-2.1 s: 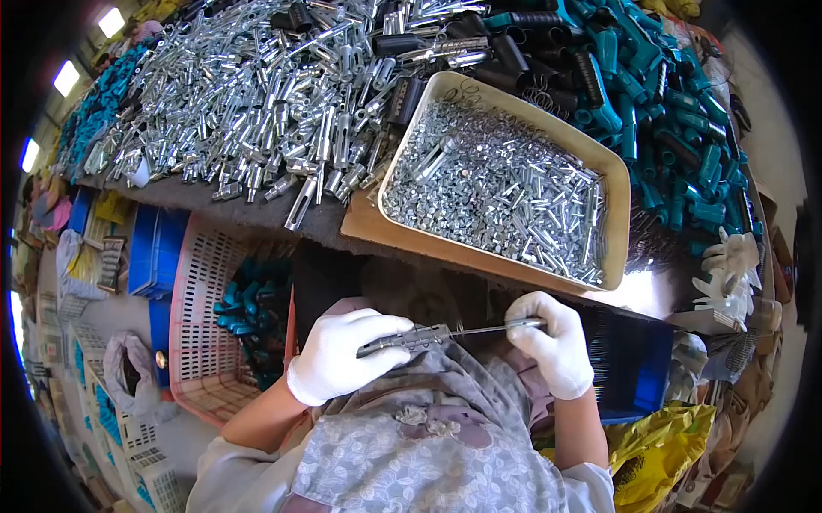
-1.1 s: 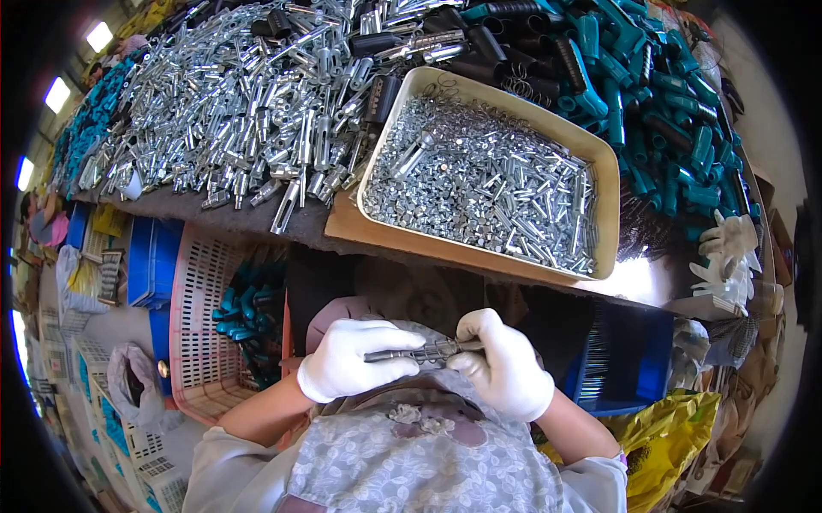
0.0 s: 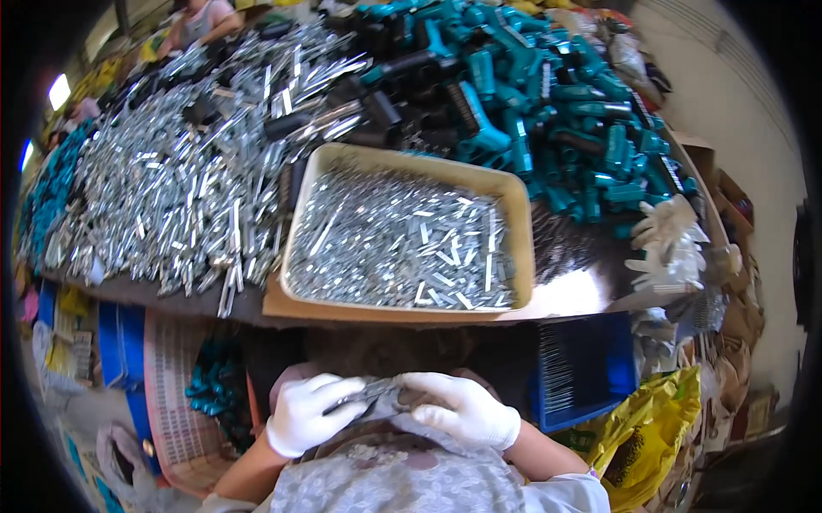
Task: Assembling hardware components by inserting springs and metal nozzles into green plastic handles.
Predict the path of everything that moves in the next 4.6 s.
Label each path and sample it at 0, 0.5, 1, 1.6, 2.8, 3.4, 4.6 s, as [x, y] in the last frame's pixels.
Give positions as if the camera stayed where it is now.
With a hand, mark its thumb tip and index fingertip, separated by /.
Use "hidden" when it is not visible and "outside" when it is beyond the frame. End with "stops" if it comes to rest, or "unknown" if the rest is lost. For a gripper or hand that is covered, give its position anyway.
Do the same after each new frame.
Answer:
slotted metal nozzle barrel: [365, 395] [362, 396] [347, 380] [344, 419] [407, 394] hidden hidden
teal plastic sleeve: hidden hidden [504, 250] [391, 412] [405, 395] [376, 394] [366, 407]
left hand: [360, 405]/[357, 386] [361, 409]/[355, 389] [348, 397]/[340, 374] [371, 437]/[370, 398] [403, 424]/[398, 380] [380, 417]/[374, 379] [377, 422]/[373, 387]
right hand: [418, 409]/[405, 378] [529, 168]/[540, 155] [536, 272]/[522, 257] [403, 421]/[399, 394] [441, 277]/[450, 273] [407, 391]/[397, 388] [384, 409]/[382, 383]

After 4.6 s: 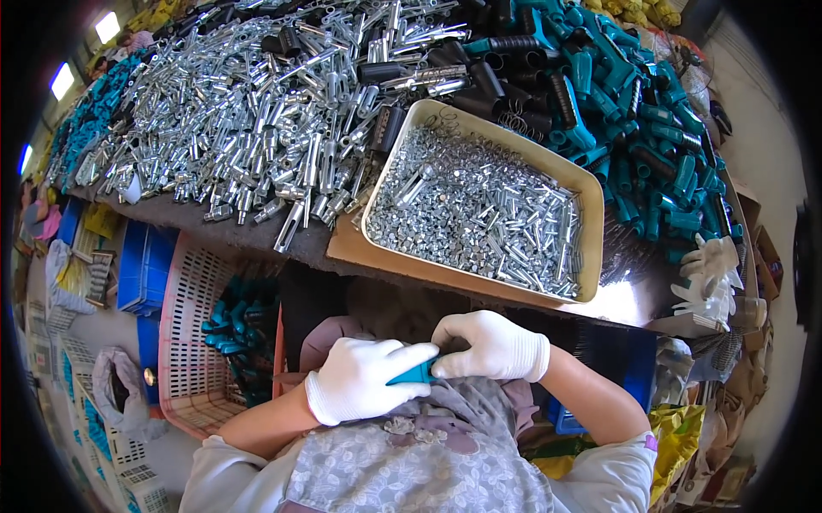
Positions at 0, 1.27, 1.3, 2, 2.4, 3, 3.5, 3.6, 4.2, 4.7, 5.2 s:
teal plastic sleeve: [416, 372] [406, 349] [406, 348] [420, 355] [428, 366] [417, 359] [437, 351] [427, 346] [350, 280] [361, 282] [383, 291]
left hand: [424, 390]/[430, 352] [400, 370]/[410, 300] [400, 369]/[410, 298] [403, 375]/[415, 307] [401, 392]/[415, 329] [393, 386]/[409, 332] [395, 368]/[420, 330] [397, 369]/[420, 327] [331, 310]/[355, 273] [353, 327]/[350, 278] [365, 318]/[376, 287]
right hand: [436, 377]/[436, 350] [434, 347]/[426, 327] [436, 352]/[425, 326] [443, 370]/[431, 334] [440, 380]/[433, 344] [428, 380]/[422, 345] [426, 368]/[440, 333] [430, 364]/[437, 316] [421, 343]/[418, 337] [456, 287]/[448, 269] [456, 233]/[457, 223]

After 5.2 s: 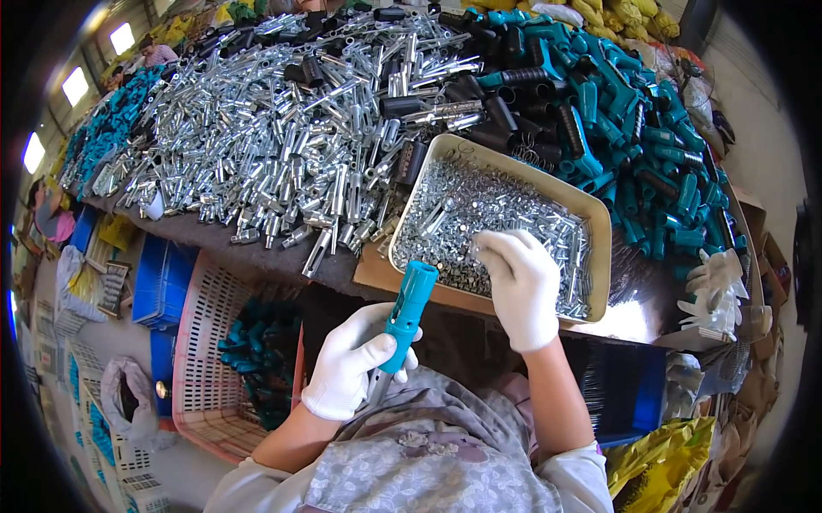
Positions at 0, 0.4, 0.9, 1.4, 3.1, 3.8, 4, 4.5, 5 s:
slotted metal nozzle barrel: [379, 386] [396, 391] [371, 387] [345, 383] hidden hidden hidden hidden hidden
teal plastic sleeve: [407, 314] [420, 316] [425, 317] [350, 301] [461, 369] [482, 382] [481, 375] [461, 349] [453, 354]
black grip sleeve: [410, 163] [410, 163] [410, 163] hidden [475, 365] [497, 382] [496, 374] [474, 345] [472, 348]
left hand: [391, 339]/[400, 311] [404, 344]/[418, 314] [407, 357]/[411, 318] [325, 327]/[355, 300] [475, 398]/[469, 344] [483, 413]/[489, 362] [486, 405]/[485, 353] [481, 386]/[461, 327] [460, 388]/[465, 327]
right hand: [475, 260]/[476, 251] [425, 331]/[424, 327] [423, 333]/[431, 314] [420, 156]/[427, 139] [472, 382]/[485, 337] [618, 276]/[615, 271] [635, 260]/[637, 250] [532, 330]/[521, 333] [503, 325]/[492, 316]

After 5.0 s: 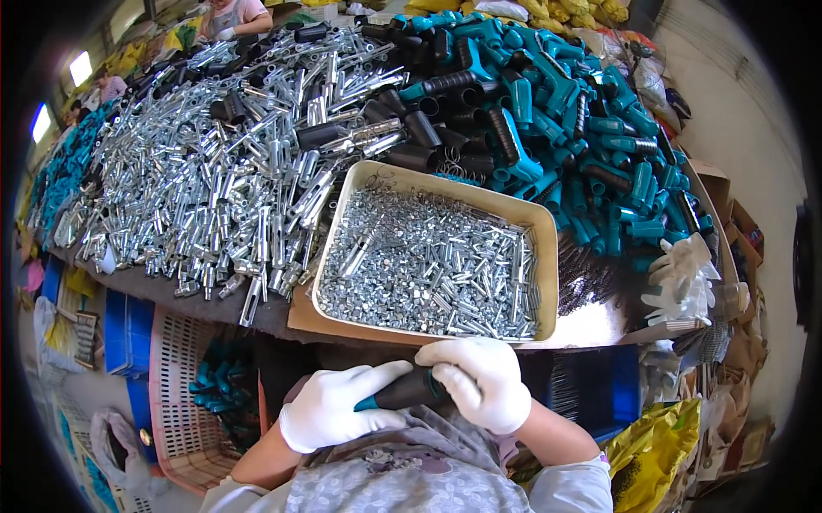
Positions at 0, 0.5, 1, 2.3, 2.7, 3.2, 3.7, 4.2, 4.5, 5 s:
slotted metal nozzle barrel: hidden hidden hidden [298, 454] hidden hidden hidden hidden hidden [290, 356]
teal plastic sleeve: [392, 394] [363, 381] [368, 395] [352, 448] [364, 432] [356, 450] hidden hidden hidden hidden
black grip sleeve: [406, 390] [366, 378] [375, 392] [378, 445] [379, 429] [373, 449] [314, 397] [303, 414] [299, 412] [379, 427]
dark coil spring: [437, 383] [408, 353] [415, 366] hidden hidden hidden hidden hidden hidden hidden
teal pistol-grip handle: [518, 154] [518, 154] [506, 273] [460, 410] [446, 423] [462, 437] [378, 370] [367, 395] [356, 390] [428, 457]
left hand: [404, 426]/[401, 364] [386, 416]/[365, 352] [386, 425]/[368, 367] [362, 460]/[394, 439] [365, 448]/[378, 407] [362, 442]/[358, 416] [344, 410]/[330, 393] [335, 426]/[326, 404] [339, 425]/[333, 407] [355, 395]/[373, 368]
right hand: [435, 364]/[423, 356] [467, 211]/[467, 178] [556, 243]/[499, 227] [446, 443]/[415, 449] [432, 443]/[412, 408] [504, 398]/[460, 348] [415, 443]/[404, 412] [415, 409]/[390, 387] [395, 437]/[374, 415] [383, 411]/[358, 411]

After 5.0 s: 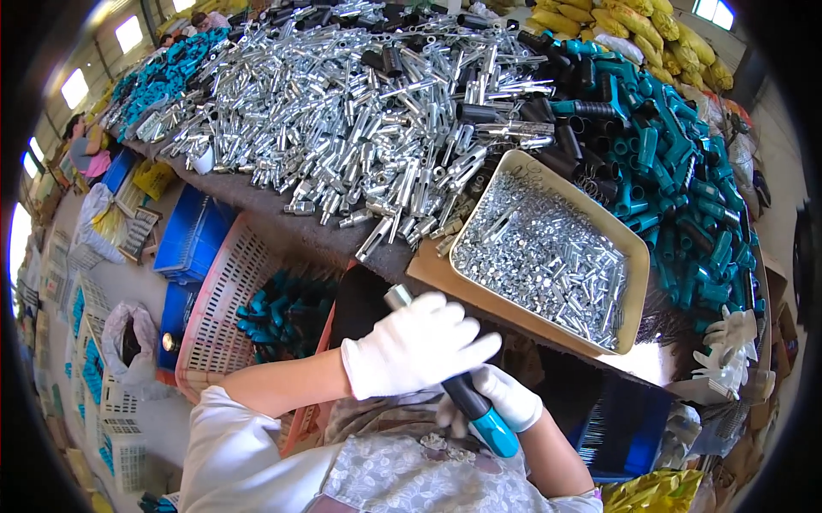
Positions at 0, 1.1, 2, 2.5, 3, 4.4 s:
slotted metal nozzle barrel: [401, 300] [445, 340] [443, 362] [448, 381] [455, 384] [548, 383]
teal plastic sleeve: hidden [469, 375] [479, 388] [484, 395] [485, 396] [507, 389]
teal pistol-grip handle: [496, 433] [539, 405] [575, 406] [557, 406] [562, 405] [408, 401]
left hand: [454, 355]/[483, 333] [430, 328]/[430, 304] [428, 352]/[421, 347] [424, 380]/[440, 347] [431, 384]/[449, 377] [412, 410]/[435, 373]
right hand: [480, 376]/[438, 375] [446, 374]/[462, 338] [458, 388]/[466, 358] [459, 406]/[456, 377] [461, 403]/[461, 374] [582, 360]/[561, 368]

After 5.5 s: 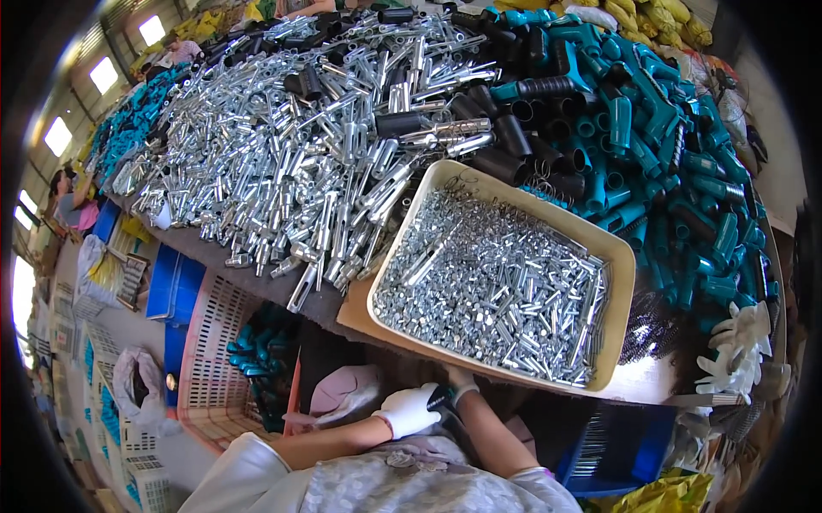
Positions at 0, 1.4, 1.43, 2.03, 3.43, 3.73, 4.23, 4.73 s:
teal pistol-grip handle: [439, 398] [215, 392] [223, 393] hidden hidden hidden hidden hidden
slotted metal nozzle barrel: [303, 287] [303, 287] [303, 287] [303, 287] hidden hidden hidden [387, 398]
metal plunger rod: hidden hidden hidden hidden hidden hidden [270, 142] [307, 363]
left hand: [435, 411]/[430, 392] [226, 398]/[213, 386] [235, 401]/[221, 391] [275, 327]/[278, 319] [247, 239]/[265, 221] [281, 167]/[281, 166] [255, 172]/[255, 174] [293, 350]/[330, 332]
right hand: [432, 357]/[436, 347] outside outside outside [289, 352]/[283, 328] [283, 331]/[283, 301] [298, 352]/[288, 328] [378, 413]/[381, 383]

